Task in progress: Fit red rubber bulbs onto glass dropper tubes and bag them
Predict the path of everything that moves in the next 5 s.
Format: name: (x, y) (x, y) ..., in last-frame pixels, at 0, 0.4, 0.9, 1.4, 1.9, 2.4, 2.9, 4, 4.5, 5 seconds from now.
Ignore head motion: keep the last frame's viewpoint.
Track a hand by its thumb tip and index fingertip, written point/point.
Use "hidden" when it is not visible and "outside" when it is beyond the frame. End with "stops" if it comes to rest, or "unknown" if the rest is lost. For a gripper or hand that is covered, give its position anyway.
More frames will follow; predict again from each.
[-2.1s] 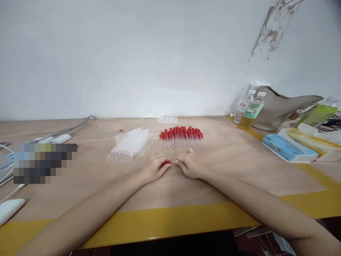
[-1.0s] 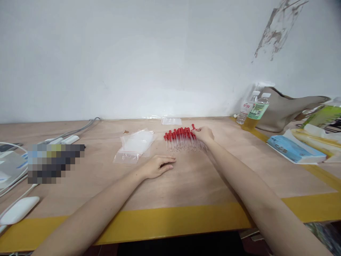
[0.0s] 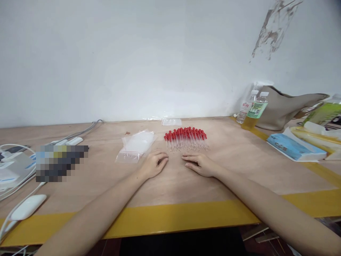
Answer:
clear zip bag: (136, 146) (138, 145) (147, 144) (171, 193) (182, 168) (176, 168) (173, 166) (176, 162) stops
glass dropper with red bulb: hidden hidden hidden hidden hidden hidden hidden (190, 135) (199, 131) (187, 156)
left hand: (167, 159)/(170, 157) (134, 146)/(133, 142) (134, 137)/(135, 134) (174, 163)/(177, 166) (181, 177)/(178, 159) (173, 172)/(177, 156) (166, 166)/(170, 158) (166, 172)/(169, 160) (166, 172)/(169, 160) (169, 171)/(171, 157)
right hand: (187, 165)/(180, 158) (188, 165)/(181, 158) (188, 165)/(182, 158) (177, 169)/(175, 164) (186, 159)/(188, 161) (191, 181)/(182, 172) (189, 183)/(179, 170) (187, 130)/(187, 131) (198, 127)/(200, 125) (196, 153)/(199, 151)

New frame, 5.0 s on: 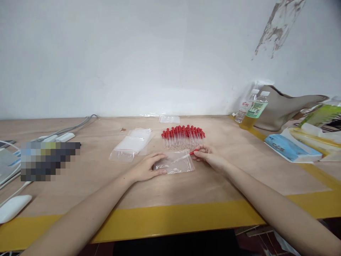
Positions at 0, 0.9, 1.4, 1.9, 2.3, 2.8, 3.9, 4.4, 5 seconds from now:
glass dropper with red bulb: (186, 156) (177, 166) stops
glass dropper with red bulb: hidden (192, 132) (198, 128) (189, 154) (181, 161) (177, 164) stops
glass dropper with red bulb: hidden hidden hidden hidden hidden hidden (198, 149) (179, 161) (176, 161)
left hand: (166, 171)/(169, 156) (165, 169)/(163, 166) (164, 172)/(165, 165) (164, 171)/(163, 166) (165, 172)/(168, 159) (165, 172)/(163, 166) (165, 171)/(169, 159) (165, 172)/(169, 158) (165, 176)/(170, 161)
right hand: (194, 152)/(197, 151) (189, 126)/(189, 126) (199, 118)/(199, 118) (198, 145)/(200, 147) (189, 161)/(190, 159) (198, 140)/(198, 140) (206, 139)/(208, 143) (189, 160)/(189, 156) (196, 144)/(196, 143)

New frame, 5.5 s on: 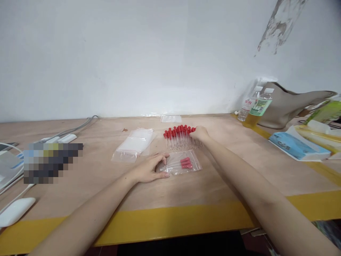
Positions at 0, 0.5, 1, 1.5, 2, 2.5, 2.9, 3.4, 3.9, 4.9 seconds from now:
glass dropper with red bulb: (194, 135) (207, 144) (198, 150) (182, 158) (179, 159) (179, 159) (179, 159) (179, 159) (179, 159) hidden
glass dropper with red bulb: hidden hidden hidden hidden hidden (189, 135) (188, 131) (203, 145) (201, 144) (181, 157)
left hand: (169, 176)/(165, 167) (169, 172)/(173, 162) (169, 172)/(173, 159) (170, 172)/(173, 157) (169, 172)/(173, 159) (169, 173)/(173, 160) (169, 173)/(173, 160) (168, 173)/(173, 161) (169, 173)/(173, 159) (170, 172)/(173, 156)
right hand: (193, 136)/(193, 135) (201, 146)/(210, 130) (199, 146)/(203, 143) (191, 155)/(193, 151) (193, 154)/(192, 149) (185, 135)/(188, 131) (187, 133)/(189, 129) (202, 144)/(208, 137) (203, 141)/(209, 141) (188, 155)/(184, 155)

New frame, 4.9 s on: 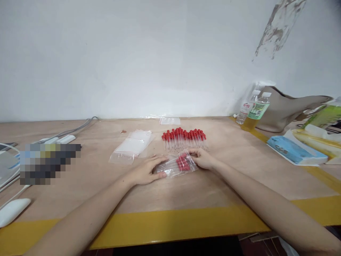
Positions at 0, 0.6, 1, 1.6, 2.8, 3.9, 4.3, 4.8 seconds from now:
clear zip bag: (176, 165) (177, 165) (177, 165) (221, 131) (213, 142) stops
clear zip bag: hidden hidden hidden (137, 143) (147, 141) (174, 169) (174, 168) (174, 166)
glass dropper with red bulb: hidden hidden hidden hidden (202, 137) (198, 152) (195, 154) (183, 163)
left hand: (166, 175)/(170, 158) (166, 175)/(170, 159) (166, 175)/(171, 159) (139, 145)/(137, 141) (149, 149)/(152, 143) (168, 181)/(174, 166) unknown
right hand: (185, 157)/(182, 158) (187, 154)/(188, 158) (184, 159)/(184, 159) (224, 129)/(227, 128) (199, 131)/(200, 133) (207, 140)/(210, 144) (201, 144)/(204, 146) (193, 164)/(194, 160)

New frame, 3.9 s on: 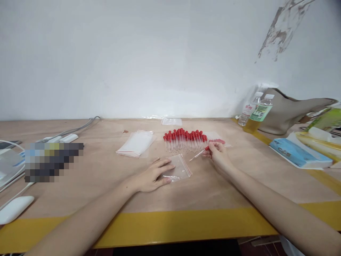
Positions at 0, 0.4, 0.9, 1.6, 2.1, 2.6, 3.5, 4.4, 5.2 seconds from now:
clear zip bag: (175, 169) (176, 168) (176, 166) (183, 171) (182, 169) (184, 164) (185, 168) stops
glass dropper with red bulb: (200, 153) (197, 155) (185, 163) (189, 168) (186, 170) (185, 168) (184, 173) stops
glass dropper with red bulb: hidden hidden hidden hidden hidden hidden (205, 140) (209, 150) (188, 166)
right hand: (209, 141)/(212, 145) (203, 145)/(206, 146) (195, 164)/(196, 161) (202, 167)/(202, 165) (194, 165)/(194, 171) (196, 158)/(200, 160) (204, 138)/(203, 138) (213, 139)/(216, 140) (196, 165)/(197, 164)

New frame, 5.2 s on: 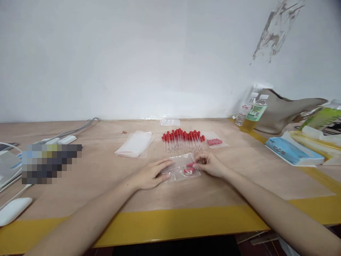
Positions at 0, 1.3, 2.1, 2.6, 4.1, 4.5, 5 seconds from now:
glass dropper with red bulb: hidden (207, 140) (204, 152) (197, 156) (181, 167) stops
glass dropper with red bulb: hidden hidden hidden hidden (204, 141) (206, 134) (204, 151)
left hand: (169, 176)/(175, 162) (169, 176)/(175, 169) (169, 176)/(176, 170) (170, 176)/(175, 163) (169, 177)/(176, 166) stops
right hand: (194, 165)/(195, 164) (204, 137)/(204, 138) (203, 148)/(207, 145) (201, 152)/(201, 151) (199, 134)/(201, 137) (207, 125)/(208, 124) (210, 143)/(211, 143)

